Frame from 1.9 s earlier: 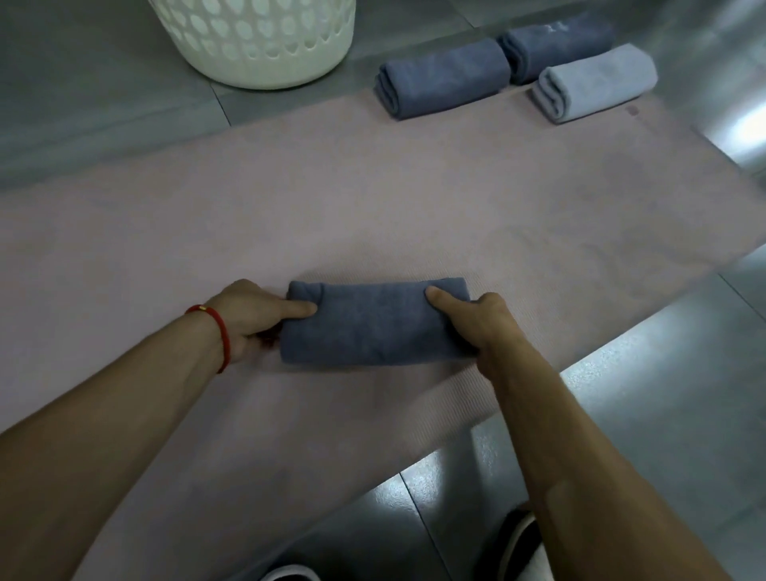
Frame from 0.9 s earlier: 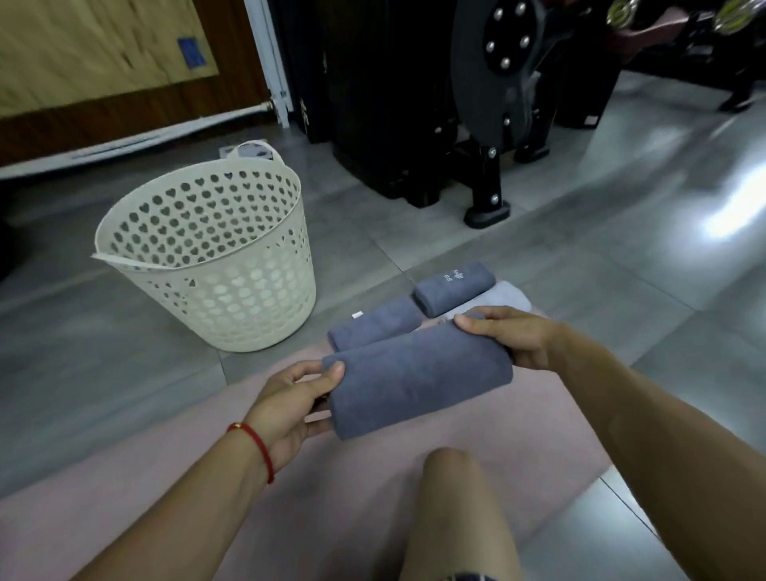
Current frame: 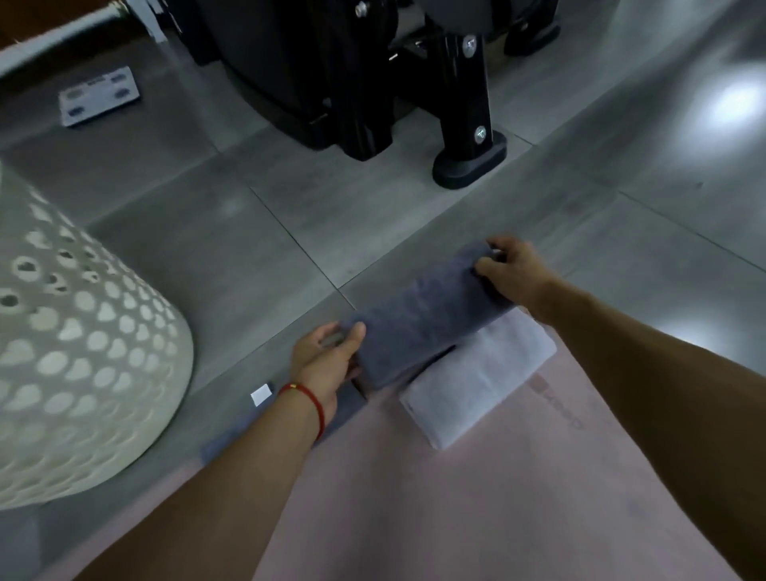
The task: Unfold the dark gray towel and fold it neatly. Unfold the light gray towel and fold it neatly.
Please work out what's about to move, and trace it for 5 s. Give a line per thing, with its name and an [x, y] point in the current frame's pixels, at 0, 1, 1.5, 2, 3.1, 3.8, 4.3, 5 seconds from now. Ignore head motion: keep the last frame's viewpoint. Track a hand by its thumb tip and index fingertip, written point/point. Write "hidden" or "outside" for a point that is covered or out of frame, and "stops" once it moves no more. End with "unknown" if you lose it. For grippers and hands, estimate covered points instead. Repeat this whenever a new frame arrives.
folded dark gray towel: [429, 314] [412, 314] [407, 302] stops
left hand: [366, 326]/[356, 326] [413, 338]/[396, 297] [395, 384]/[364, 327] outside outside outside outside outside
right hand: [478, 261]/[475, 247] [419, 280]/[427, 254] [401, 333]/[401, 294] outside outside outside outside outside

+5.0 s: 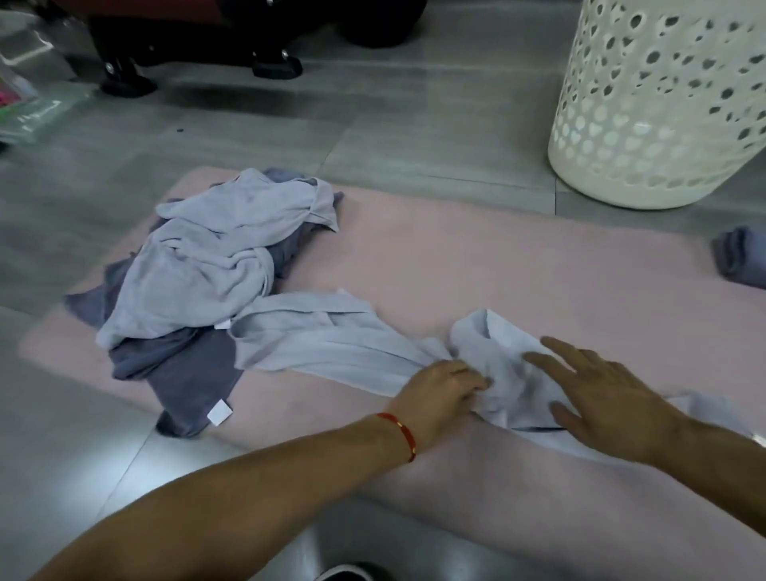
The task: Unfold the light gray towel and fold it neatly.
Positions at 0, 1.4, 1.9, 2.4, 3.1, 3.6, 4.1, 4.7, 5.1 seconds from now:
light gray towel with logo: [461, 365] [509, 396] [505, 352] [589, 295] [565, 210] [477, 256] [485, 292] outside outside
left hand: [470, 398]/[476, 386] [477, 346]/[503, 298] [545, 234]/[521, 226] [641, 30]/[613, 57] outside outside [320, 83]/[321, 101] outside outside
right hand: [564, 425]/[542, 365] [532, 345]/[503, 294] [540, 227]/[565, 222] [672, 117]/[647, 142] [589, 82]/[586, 87] [612, 193]/[625, 199] [710, 202]/[694, 195] outside outside

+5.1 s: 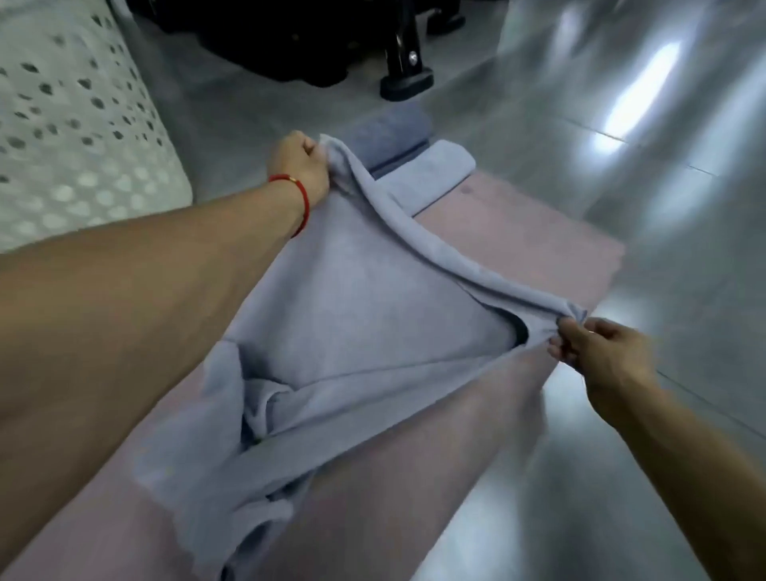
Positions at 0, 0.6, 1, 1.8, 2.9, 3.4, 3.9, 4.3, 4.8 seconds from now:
light gray towel with logo: [347, 341] [337, 363] [294, 395] [252, 453] [207, 507] outside outside outside outside
left hand: [320, 147]/[319, 162] [239, 456]/[196, 408] [137, 502]/[115, 469] outside outside outside outside outside outside
right hand: [559, 324]/[566, 332] [341, 458]/[334, 420] [288, 517]/[230, 496] outside/[193, 575] outside outside outside outside outside

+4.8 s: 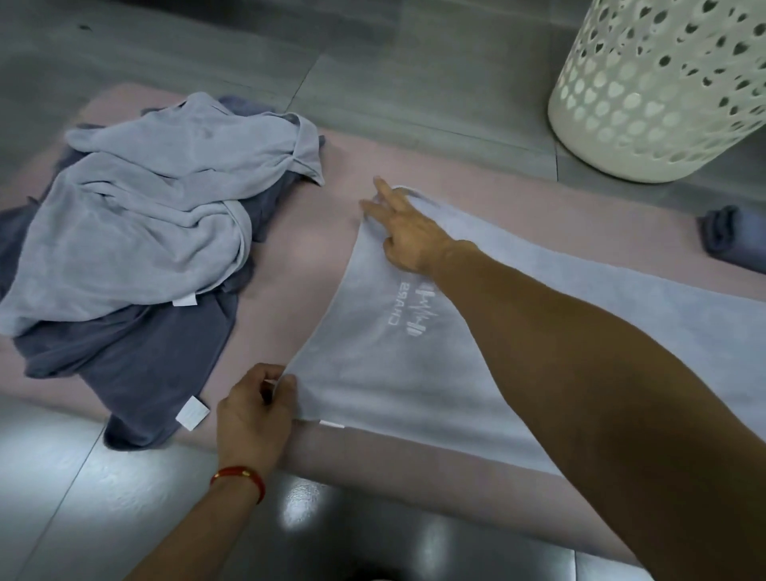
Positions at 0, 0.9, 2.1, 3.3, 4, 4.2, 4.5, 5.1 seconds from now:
light gray towel with logo: [539, 335] [591, 334] [677, 370] [712, 420] [641, 377] [627, 379] [639, 387] [634, 386]
left hand: [286, 374]/[291, 377] [665, 523]/[737, 513] [713, 508]/[704, 459] outside [541, 413]/[537, 384] [410, 485]/[421, 440] [339, 455]/[364, 425] [430, 402]/[437, 392]
right hand: [397, 240]/[368, 198] outside outside outside outside [685, 431]/[679, 400] [517, 480]/[494, 432] [425, 430]/[433, 377]

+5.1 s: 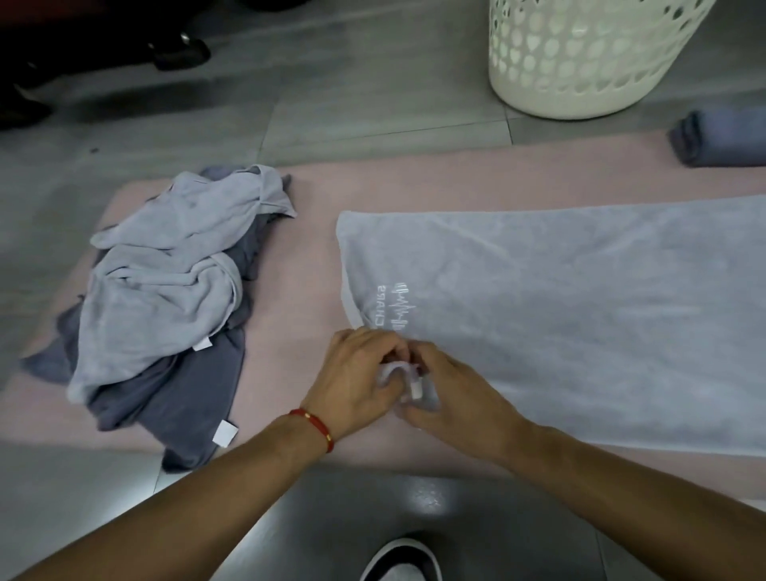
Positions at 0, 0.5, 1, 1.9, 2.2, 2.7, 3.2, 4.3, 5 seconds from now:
light gray towel with logo: [574, 317] [682, 310] [764, 328] outside outside outside outside [655, 39] [586, 56]
left hand: [400, 377]/[401, 367] [485, 322]/[484, 311] [616, 313]/[612, 308] outside outside outside outside outside outside
right hand: [397, 402]/[398, 355] [570, 352]/[583, 374] outside outside outside outside outside outside outside

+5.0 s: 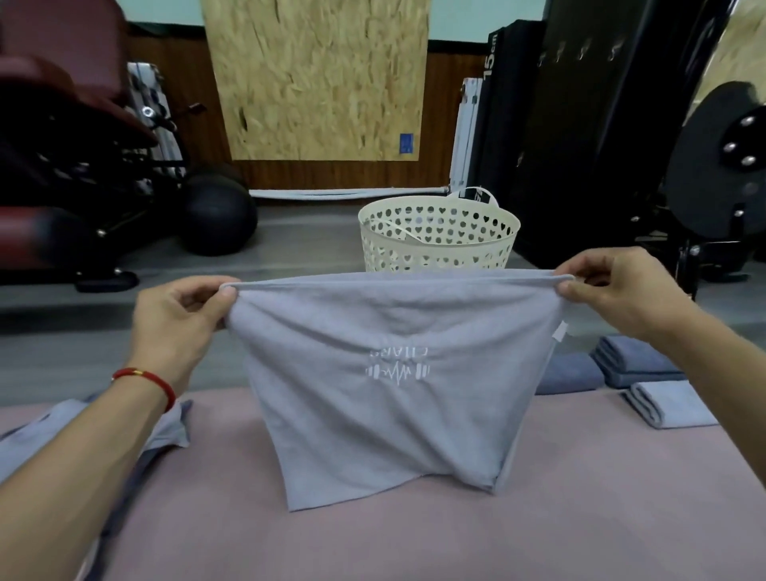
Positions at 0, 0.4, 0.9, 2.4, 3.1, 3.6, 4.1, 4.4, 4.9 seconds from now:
light gray towel with logo: [395, 377] [400, 376] [394, 373] [387, 551] [391, 559] [402, 570] [390, 545] [389, 540] [384, 537]
left hand: [232, 289]/[238, 281] [239, 270]/[234, 247] [228, 269]/[226, 270] outside outside [426, 511]/[421, 472] stops
right hand: [558, 290]/[557, 281] [582, 269]/[560, 257] [564, 276]/[549, 273] outside outside [499, 453]/[493, 441] [476, 413]/[472, 407] [475, 406]/[478, 398] [478, 407]/[483, 401]

